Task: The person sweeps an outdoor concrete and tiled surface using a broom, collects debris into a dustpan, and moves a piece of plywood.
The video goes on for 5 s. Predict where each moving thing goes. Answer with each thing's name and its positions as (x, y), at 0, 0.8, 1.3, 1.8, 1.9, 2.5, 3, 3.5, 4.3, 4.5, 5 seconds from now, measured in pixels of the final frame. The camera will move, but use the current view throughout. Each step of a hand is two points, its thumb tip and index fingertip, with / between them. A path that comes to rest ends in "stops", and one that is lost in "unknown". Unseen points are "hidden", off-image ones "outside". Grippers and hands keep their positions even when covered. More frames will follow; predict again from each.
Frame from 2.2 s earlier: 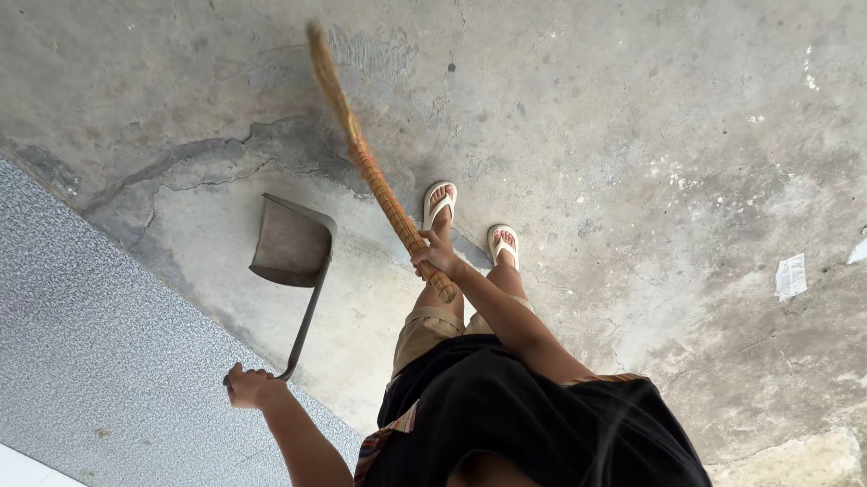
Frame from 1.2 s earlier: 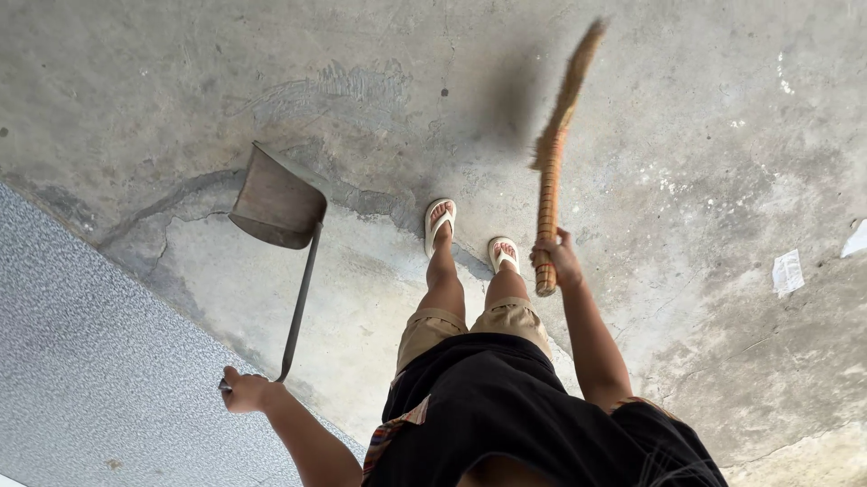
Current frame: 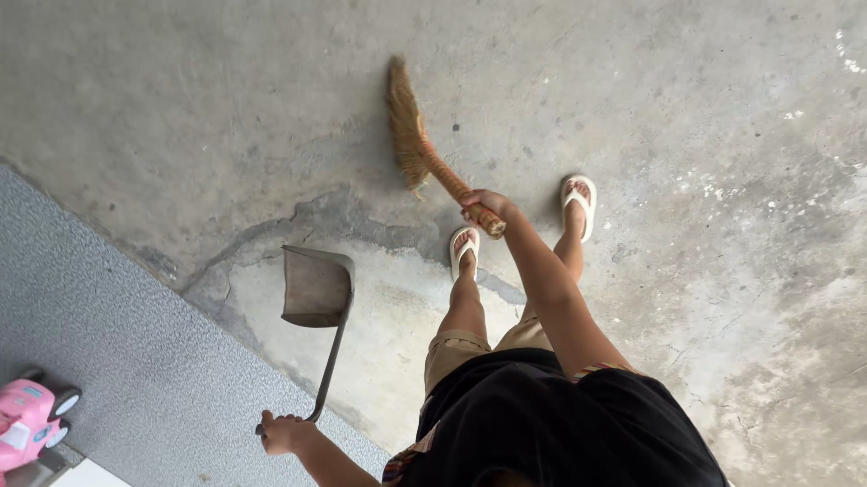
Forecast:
straw broom: (428, 156) (782, 168) (753, 56) (724, 22) (748, 21) outside outside outside outside outside outside
long-handled metal dustpan: (316, 287) (548, 52) outside outside outside outside outside outside outside outside outside
left hand: (264, 410)/(273, 415) (415, 150)/(411, 165) (495, 10)/(491, 24) outside outside outside outside outside outside outside outside
right hand: (462, 199)/(460, 199) (763, 225)/(753, 224) (698, 165)/(695, 157) (691, 79)/(672, 84) (722, 84)/(700, 85) outside outside outside outside outside outside

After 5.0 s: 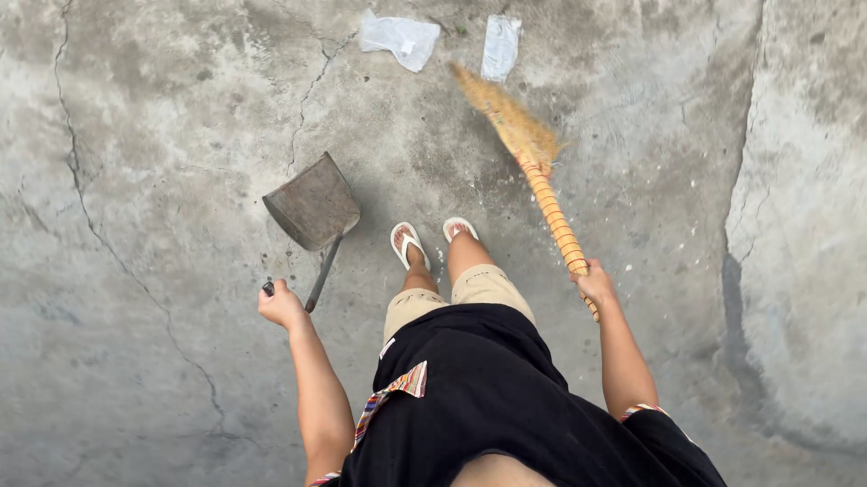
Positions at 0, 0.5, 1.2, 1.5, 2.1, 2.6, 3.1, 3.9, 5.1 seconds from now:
straw broom: (536, 176) (602, 241) (507, 58) (484, 49) outside outside outside (448, 6) (473, 82)
long-handled metal dustpan: (313, 204) (345, 136) (324, 53) (316, 10) outside outside outside outside outside
left hand: (280, 282)/(282, 289) (245, 210)/(246, 220) (255, 86)/(247, 93) (265, 43)/(261, 45) (313, 15)/(305, 19) (330, 11)/(319, 16) (301, 30)/(295, 36) (304, 32)/(298, 35) (300, 36)/(291, 38)
right hand: (568, 276)/(582, 263) (566, 247)/(566, 256) (457, 131)/(481, 128) (455, 151)/(471, 149) (527, 52)/(543, 42) (543, 97)/(565, 79) outside (514, 112)/(523, 75) (459, 201)/(481, 196)

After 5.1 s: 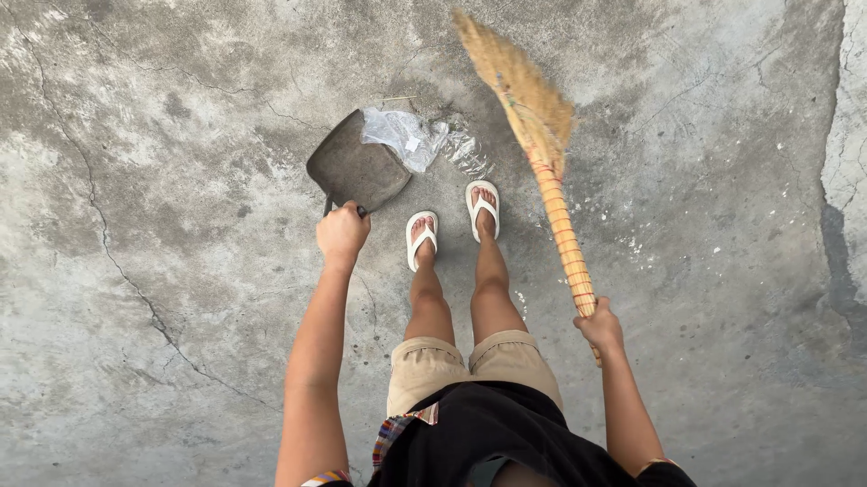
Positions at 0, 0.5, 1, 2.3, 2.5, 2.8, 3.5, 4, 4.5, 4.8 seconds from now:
straw broom: (546, 173) (575, 220) (479, 185) (417, 188) (461, 158) (440, 137) (455, 132) (471, 101) (416, 132) (423, 109)
long-handled metal dustpan: (358, 165) (357, 167) (358, 170) (354, 169) (351, 169) (346, 169) (341, 178) (320, 221) (305, 215) (302, 214)
translucent plastic bag: (402, 135) (402, 135) (402, 135) (355, 153) (362, 150) (360, 150) (361, 157) (330, 202) (323, 192) (321, 190)
shiny rectangular plastic wrapper: (463, 150) (463, 150) (463, 150) (463, 150) (463, 150) (463, 150) (301, 193) (257, 228) (229, 228) (227, 232)
left hand: (364, 213)/(356, 217) (345, 233)/(340, 237) (339, 233)/(334, 235) (349, 231)/(343, 233) (341, 234)/(337, 238) (337, 230)/(334, 234) (315, 274)/(309, 284) (275, 318)/(273, 334) (280, 277)/(278, 288) (284, 271)/(282, 277)
right hand: (576, 320)/(595, 304) (526, 282)/(529, 287) (491, 318)/(496, 312) (491, 336)/(493, 297) (515, 307)/(521, 274) (483, 263)/(489, 241) (528, 286)/(536, 248) (500, 200)/(514, 159) (498, 244)/(495, 201) (463, 188)/(469, 138)

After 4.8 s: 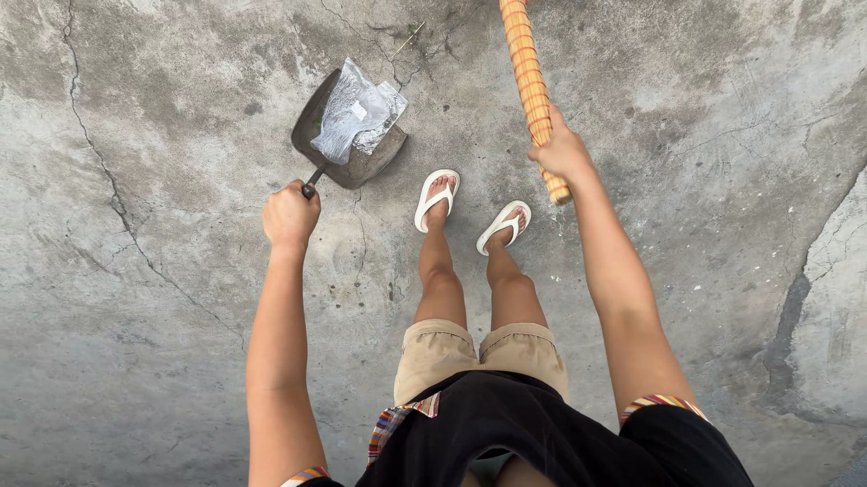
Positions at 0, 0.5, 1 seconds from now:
straw broom: (523, 54) (427, 124) (520, 87)
right hand: (534, 158)/(557, 104) (531, 231)/(521, 185) (542, 212)/(561, 188)

